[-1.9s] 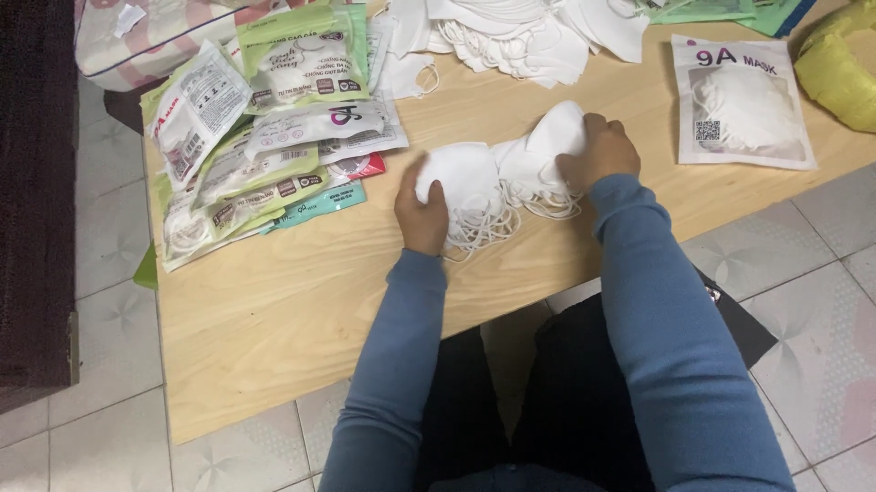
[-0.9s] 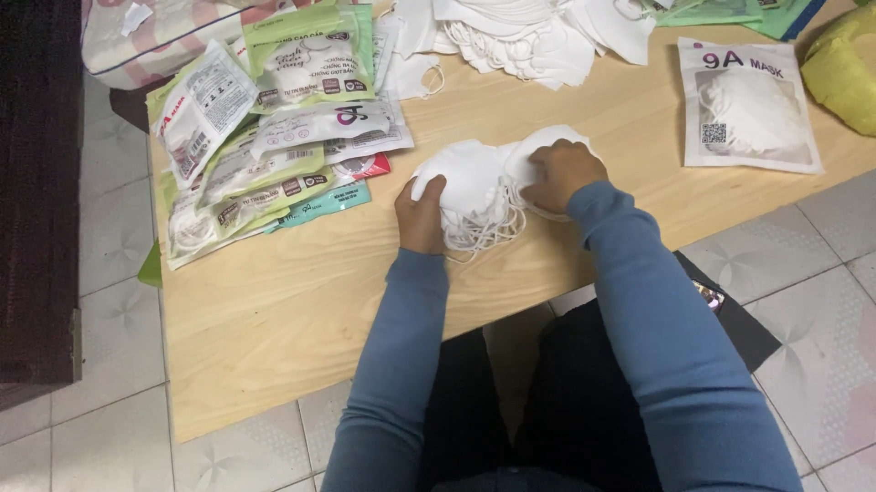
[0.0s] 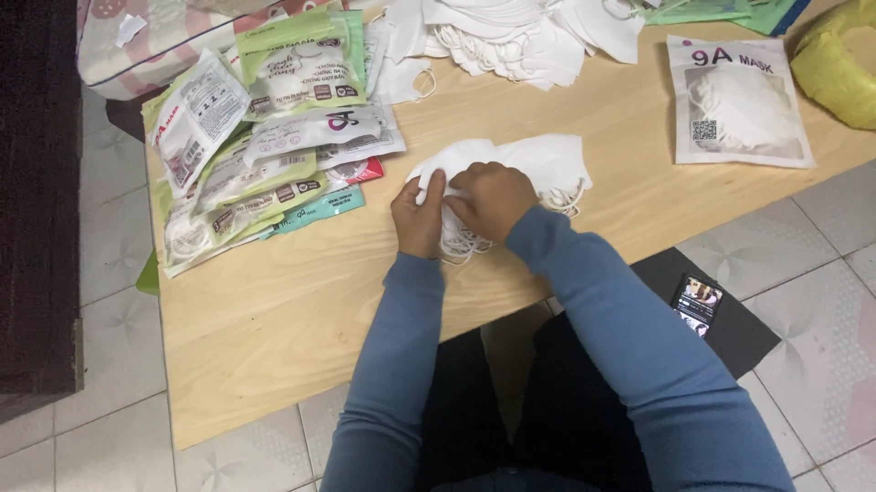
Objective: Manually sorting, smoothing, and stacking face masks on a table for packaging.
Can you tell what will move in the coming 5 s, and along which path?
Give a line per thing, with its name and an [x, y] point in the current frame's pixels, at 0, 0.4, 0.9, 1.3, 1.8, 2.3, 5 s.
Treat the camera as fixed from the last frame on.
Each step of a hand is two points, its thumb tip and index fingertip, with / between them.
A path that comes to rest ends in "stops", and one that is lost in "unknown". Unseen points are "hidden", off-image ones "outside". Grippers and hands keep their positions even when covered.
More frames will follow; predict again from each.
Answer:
stack of white face masks: [454, 200] [466, 195] [464, 191] [454, 192] [456, 190] [464, 191] [471, 189]
white face mask: [547, 161] [531, 154] [506, 139] [453, 159] [446, 162] [455, 168] hidden
white face mask: hidden hidden hidden [545, 161] [532, 156] [540, 143] hidden
left hand: [443, 170]/[443, 171] [428, 173]/[427, 168] [425, 184]/[411, 162] [429, 176]/[417, 159] [419, 178]/[402, 160] [426, 186]/[423, 164] [435, 176]/[435, 147]
right hand: [459, 198]/[456, 187] [531, 194]/[534, 170] [525, 146]/[519, 131] [455, 194]/[453, 176] [534, 183]/[534, 168] [558, 157]/[555, 147] unknown

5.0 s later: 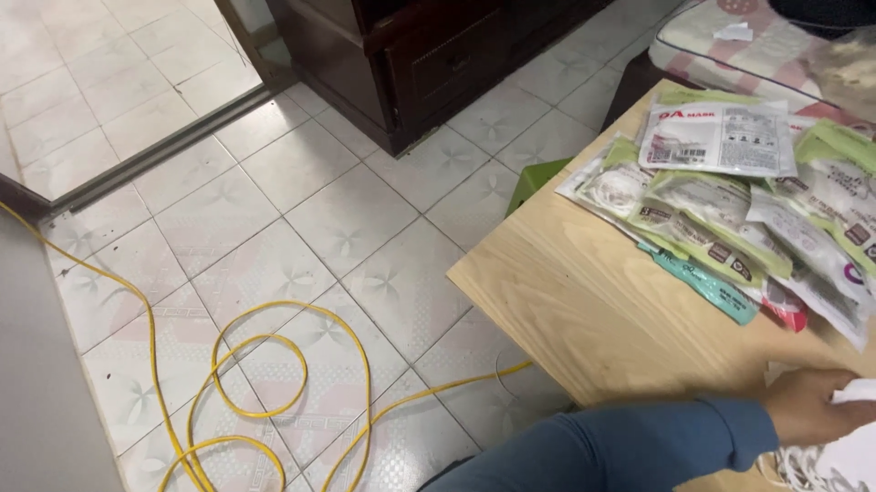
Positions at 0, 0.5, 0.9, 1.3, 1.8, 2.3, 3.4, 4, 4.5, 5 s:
stack of white face masks: [851, 444] [842, 451] [838, 407] [832, 444] [809, 445] [816, 452] [860, 460] [849, 449] outside outside
white face mask: hidden hidden outside outside outside outside outside [834, 401] hidden hidden
white face mask: hidden hidden hidden hidden hidden hidden outside outside [828, 332] [826, 385]
left hand: [856, 401]/[856, 370] [846, 409]/[843, 373] [804, 364]/[822, 342] [864, 397]/[847, 399] [815, 386]/[798, 394] [836, 376]/[833, 396] [870, 420]/[816, 402] [813, 352]/[814, 347] [794, 310]/[807, 295] [807, 348]/[819, 327]

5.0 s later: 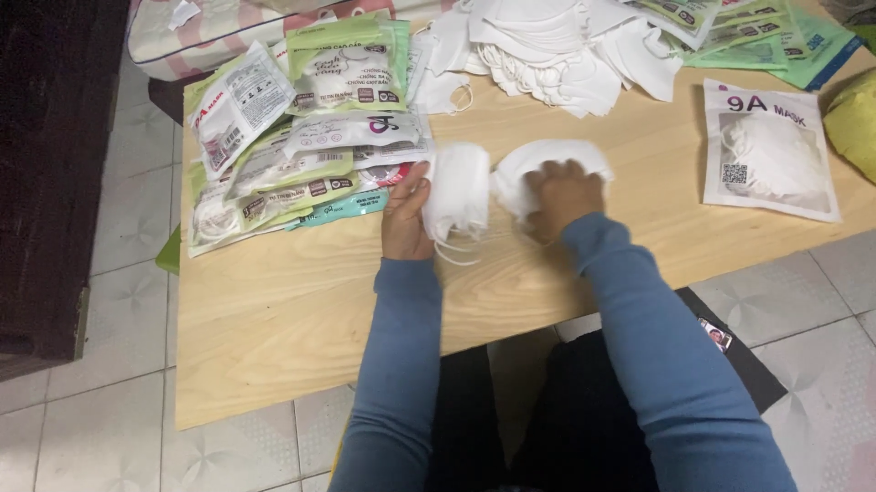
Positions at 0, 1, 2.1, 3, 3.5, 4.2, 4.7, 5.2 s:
stack of white face masks: [545, 175] [584, 166] stops
white face mask: [457, 189] [480, 204] hidden hidden hidden hidden hidden hidden
white face mask: hidden [594, 149] [480, 196] hidden hidden hidden hidden hidden
white face mask: hidden hidden hidden [586, 155] [577, 149] [473, 192] [484, 199] hidden
white face mask: hidden hidden hidden hidden hidden [591, 160] [582, 155] [475, 194]
left hand: [427, 181]/[420, 161] [451, 192]/[452, 177] [450, 182]/[451, 178] [461, 181]/[456, 170] [450, 192]/[455, 178] [461, 195]/[452, 175] [454, 195]/[458, 180] [466, 177]/[463, 177]
right hand: [531, 219]/[527, 179] [598, 171]/[600, 161] [539, 175]/[540, 162] [475, 210]/[474, 200] [574, 177]/[574, 169] [490, 202]/[486, 197] [582, 181]/[583, 172] [485, 212]/[485, 200]

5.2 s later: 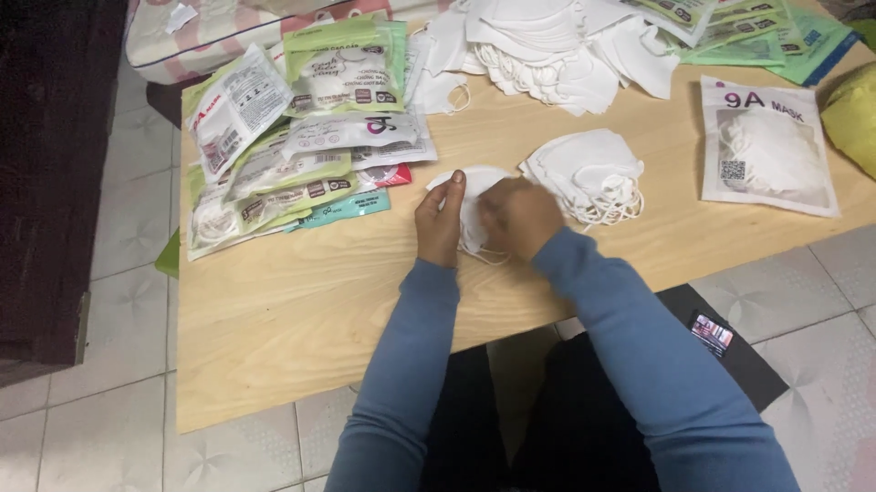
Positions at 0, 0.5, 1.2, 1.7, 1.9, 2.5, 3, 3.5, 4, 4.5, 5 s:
white face mask: hidden [575, 146] [462, 190] [465, 196] [470, 200] hidden hidden hidden hidden hidden hidden
white face mask: hidden hidden hidden [592, 152] [591, 146] [587, 143] [472, 189] [482, 200] [484, 199] hidden hidden
white face mask: hidden hidden hidden hidden hidden hidden [585, 162] [573, 152] [580, 152] [484, 179] [487, 189]
left hand: [464, 177]/[462, 177] [444, 189]/[442, 169] [450, 169]/[464, 176] [444, 190]/[438, 183] [455, 189]/[449, 181] [449, 183]/[446, 177] [459, 168]/[463, 167] [457, 198]/[431, 162] [458, 200]/[461, 182] [450, 174]/[463, 190] [453, 191]/[449, 188]
right hand: [484, 212]/[484, 200] [572, 177]/[574, 160] [472, 190]/[467, 187] [524, 169]/[521, 157] [570, 178]/[568, 168] [572, 178]/[573, 167] [494, 203]/[491, 185] [570, 184]/[573, 172] [570, 182]/[569, 179] [494, 192]/[492, 187] [567, 189]/[572, 177]

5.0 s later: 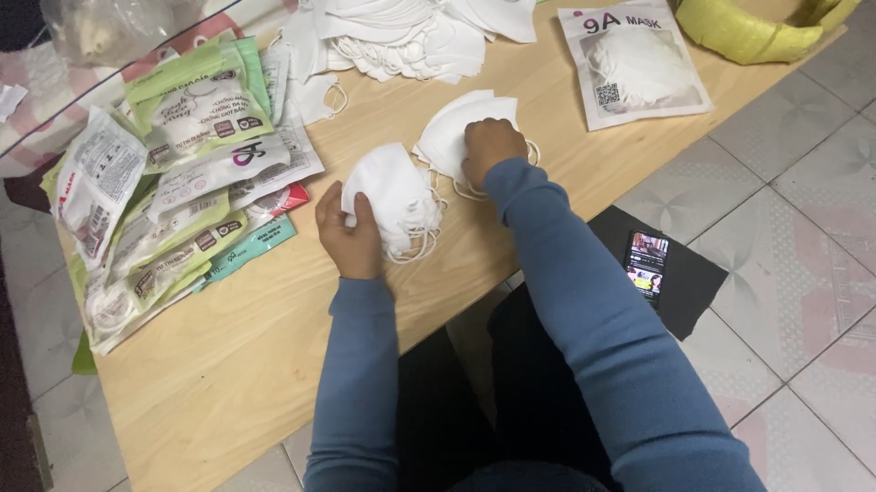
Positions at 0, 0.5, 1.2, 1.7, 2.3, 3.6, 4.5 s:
white face mask: [465, 120] [471, 121] [386, 179] [388, 182] hidden hidden hidden
white face mask: hidden hidden hidden [463, 120] [389, 186] hidden hidden
white face mask: hidden hidden hidden hidden hidden [460, 121] [364, 191]
left hand: [357, 196]/[353, 194] [357, 199]/[335, 183] [355, 195]/[350, 188] [359, 198]/[352, 183] [355, 195]/[353, 189] [359, 192]/[356, 184] [328, 182]/[349, 188]
right hand: [471, 158]/[473, 145] [467, 150]/[465, 146] [429, 152]/[427, 147] [460, 140]/[458, 133] [420, 164]/[416, 153] [433, 156]/[431, 145] [378, 204]/[380, 202]

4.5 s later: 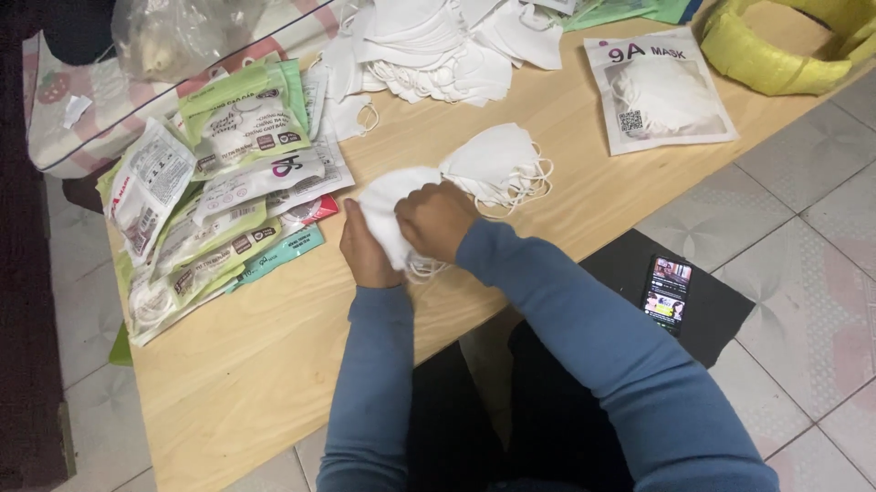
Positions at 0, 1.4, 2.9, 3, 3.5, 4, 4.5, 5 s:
white face mask: hidden hidden [505, 148] [489, 150] [470, 137] [400, 203] [409, 187] [412, 193]
white face mask: hidden hidden hidden hidden hidden [499, 152] [487, 150] [469, 138]
left hand: [358, 196]/[377, 202] [382, 209]/[378, 208] [374, 213]/[375, 212] [379, 214]/[377, 211] [382, 214]/[380, 202] [384, 204]/[382, 201] [379, 203]/[383, 194] [381, 215]/[373, 199]
right hand: [403, 218]/[405, 216] [412, 199]/[412, 199] [459, 178]/[455, 169] [484, 179]/[480, 168] [485, 150]/[484, 141] [424, 191]/[419, 190] [482, 184]/[480, 174] [471, 150]/[471, 137]

